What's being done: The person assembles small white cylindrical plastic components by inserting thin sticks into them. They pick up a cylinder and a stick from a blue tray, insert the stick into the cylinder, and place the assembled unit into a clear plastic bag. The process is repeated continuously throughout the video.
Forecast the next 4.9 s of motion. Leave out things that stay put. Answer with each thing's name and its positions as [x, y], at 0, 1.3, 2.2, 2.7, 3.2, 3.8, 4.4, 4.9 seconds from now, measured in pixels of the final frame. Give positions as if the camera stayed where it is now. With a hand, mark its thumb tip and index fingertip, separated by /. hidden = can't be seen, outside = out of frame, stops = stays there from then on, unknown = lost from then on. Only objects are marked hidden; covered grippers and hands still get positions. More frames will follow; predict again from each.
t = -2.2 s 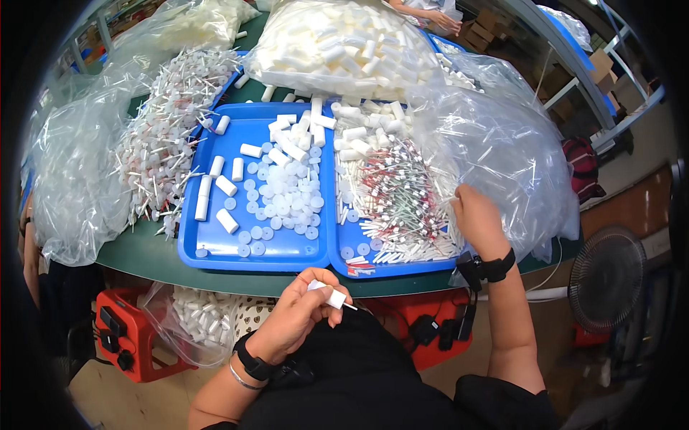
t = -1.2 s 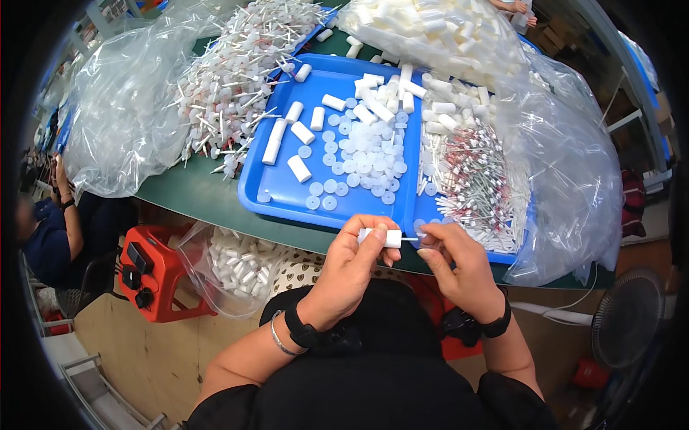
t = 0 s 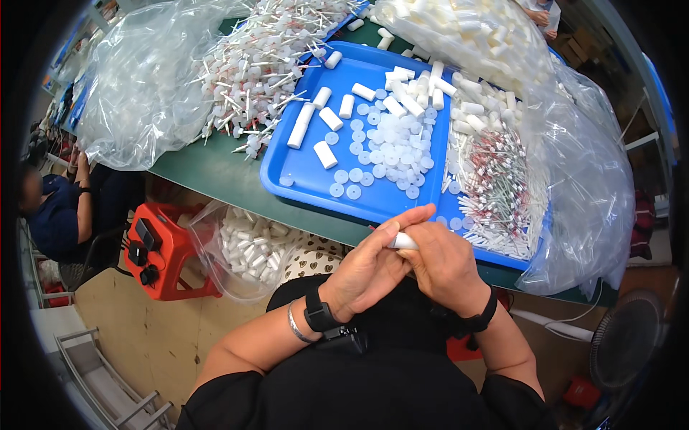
white plastic cylinder with stick: [402, 241] [388, 230] hidden hidden hidden hidden hidden hidden
thin red-tipped stick: hidden hidden hidden hidden hidden [452, 210] [440, 221] [443, 222]
left hand: [395, 221]/[426, 209] [364, 215]/[395, 197] [346, 219]/[378, 218] [263, 233]/[258, 218] [373, 184]/[376, 170] [400, 203]/[410, 188] [388, 202]/[411, 210] [392, 202]/[411, 211]
right hand: [405, 250]/[410, 228] [381, 238]/[385, 225] [358, 237]/[353, 232] [494, 217]/[487, 206] [488, 200]/[490, 191] [457, 223]/[465, 216] [447, 232]/[454, 226] [451, 232]/[457, 223]

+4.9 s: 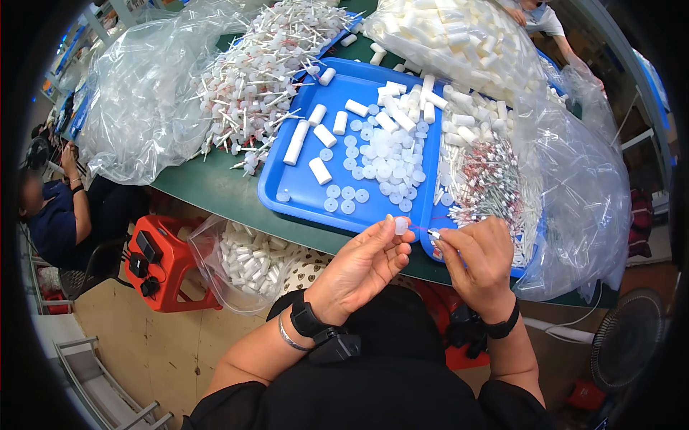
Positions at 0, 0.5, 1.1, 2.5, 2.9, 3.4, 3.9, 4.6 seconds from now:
translucent plastic disc: [401, 225] [400, 225] [420, 237] [407, 229] [405, 220] [416, 225] [308, 203] [370, 234]
thin red-tipped stick: [434, 233] [431, 237] [428, 241] [420, 240] [421, 227] [425, 230] [324, 212] [380, 253]
white plastic cylinder: [320, 171] [320, 171] [320, 171] [320, 171] [320, 171] [320, 171] [315, 165] [394, 246]
left hand: [384, 216]/[404, 224] [384, 216]/[404, 224] [409, 237]/[422, 235] [399, 227]/[411, 226] [399, 218]/[410, 215] [411, 227]/[420, 216] [296, 203]/[313, 190] [360, 232]/[377, 224]
right hand: [443, 243]/[448, 234] [442, 247]/[444, 237] [431, 254]/[437, 248] [472, 244]/[475, 245] [464, 245]/[466, 241] [440, 236]/[435, 244] [319, 174]/[333, 168] [400, 234]/[385, 240]

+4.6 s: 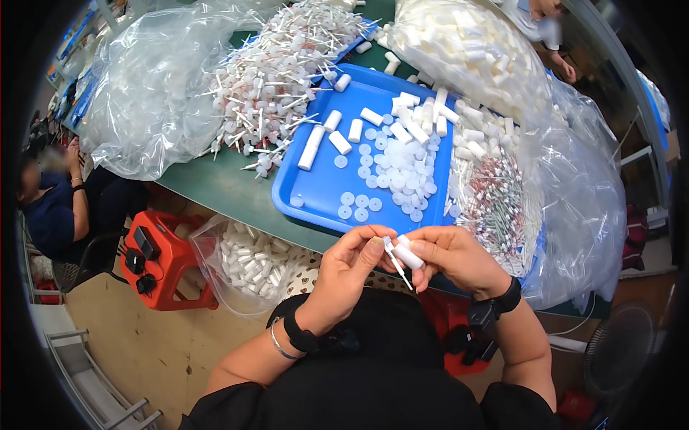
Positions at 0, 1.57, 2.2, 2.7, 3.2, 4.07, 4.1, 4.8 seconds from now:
thin red-tipped stick: [395, 261] [435, 258] hidden hidden hidden hidden hidden hidden
white plastic cylinder: [408, 255] [412, 251] [418, 265] [413, 270] [413, 265] [406, 247] [406, 247] [396, 255]
left hand: [378, 241]/[392, 233] [416, 246]/[422, 243] [430, 261]/[443, 233] [412, 250]/[432, 228] [400, 246]/[428, 232] [387, 228]/[418, 216] [385, 227]/[417, 215] [379, 222]/[417, 223]
right hand: [415, 244]/[398, 249] [443, 275]/[444, 254] [420, 276]/[423, 257] [409, 277]/[414, 258] [407, 271]/[410, 257] [400, 258]/[408, 238] [399, 258]/[408, 236] [407, 244]/[383, 260]

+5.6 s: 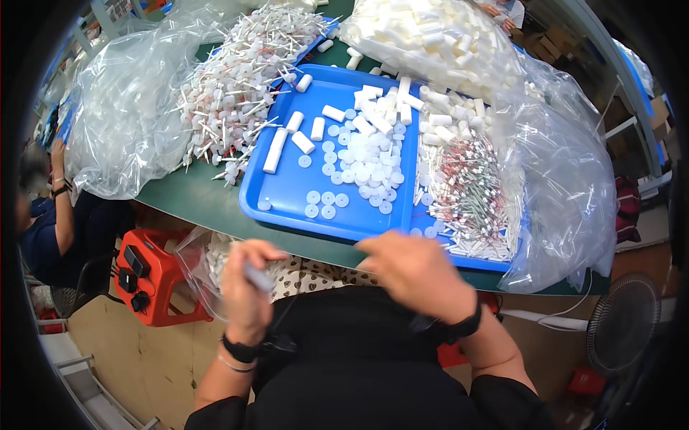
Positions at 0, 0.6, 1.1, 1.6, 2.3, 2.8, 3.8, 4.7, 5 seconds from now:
translucent plastic disc: [313, 197] [338, 211] [361, 225] [367, 229] [377, 235] [378, 234] [368, 237] [383, 239] [376, 235]
thin red-tipped stick: hidden hidden [401, 233] [402, 237] [412, 238] [404, 241] [401, 251] [395, 247] [392, 248]
left hand: [230, 246]/[258, 266] [317, 203]/[318, 190] [347, 212]/[359, 217] [354, 221]/[370, 218] [370, 230]/[381, 224] [366, 228]/[376, 221] [353, 221]/[377, 234] [374, 235]/[393, 240] [364, 229]/[383, 232]
right hand: [370, 268]/[370, 246] [449, 212]/[458, 203] [411, 243]/[415, 236] [413, 246]/[416, 241] [415, 243]/[418, 248] [411, 249]/[420, 247] [408, 256]/[411, 259] [395, 257]/[401, 253] [432, 207]/[428, 203]

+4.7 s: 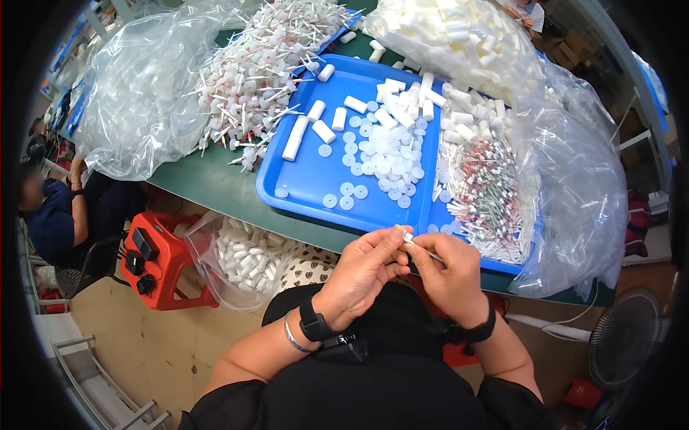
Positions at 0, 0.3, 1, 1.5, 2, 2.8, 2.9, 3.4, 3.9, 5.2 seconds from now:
translucent plastic disc: [401, 232] [394, 228] [387, 210] [397, 221] [393, 223] [368, 206] [362, 207] [379, 203] hidden hidden
thin red-tipped stick: [412, 241] [409, 242] [404, 218] [413, 225] [401, 227] [385, 213] [379, 214] [393, 218] [423, 261] hidden
white plastic cylinder: hidden hidden hidden hidden hidden hidden hidden [406, 212] [414, 258] [405, 238]
left hand: [392, 227]/[410, 234] [383, 221]/[401, 226] [375, 204]/[391, 199] [390, 218]/[402, 208] [391, 230]/[394, 209] [365, 209]/[375, 191] [356, 208]/[371, 194] [367, 203]/[387, 193] [399, 237]/[410, 224] [407, 232]/[411, 228]
right hand: [411, 251]/[418, 247] [449, 203]/[446, 199] [437, 240]/[441, 231] [429, 238]/[428, 231] [409, 237]/[408, 238] [405, 115]/[411, 112] [405, 126]/[412, 122] [408, 226]/[403, 206] [420, 255]/[413, 247] [432, 263]/[435, 240]

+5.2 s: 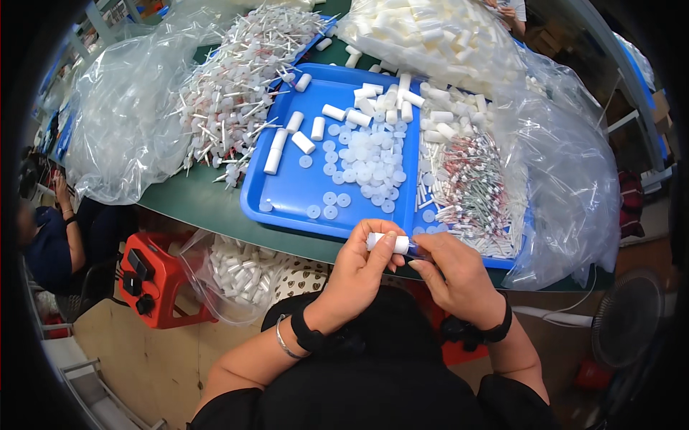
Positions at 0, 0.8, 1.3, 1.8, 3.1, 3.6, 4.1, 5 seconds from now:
white plastic cylinder: [389, 243] [386, 253] [375, 239] [382, 240] hidden hidden hidden hidden
translucent plastic disc: [313, 212] [313, 212] [313, 212] [313, 212] [313, 212] [336, 225] [363, 240] [369, 237]
left hand: [390, 237]/[395, 233] [368, 233]/[396, 214] [357, 219]/[388, 205] [354, 221]/[386, 207] [246, 263]/[238, 260] [322, 209]/[317, 201] [361, 237]/[368, 228] [356, 229]/[376, 228]
right hand: [418, 265]/[420, 243] [382, 262]/[386, 238] [367, 252]/[377, 229] [372, 251]/[377, 233] [473, 218]/[465, 207] [464, 213]/[471, 195] [416, 256]/[419, 250] [410, 255]/[416, 256]

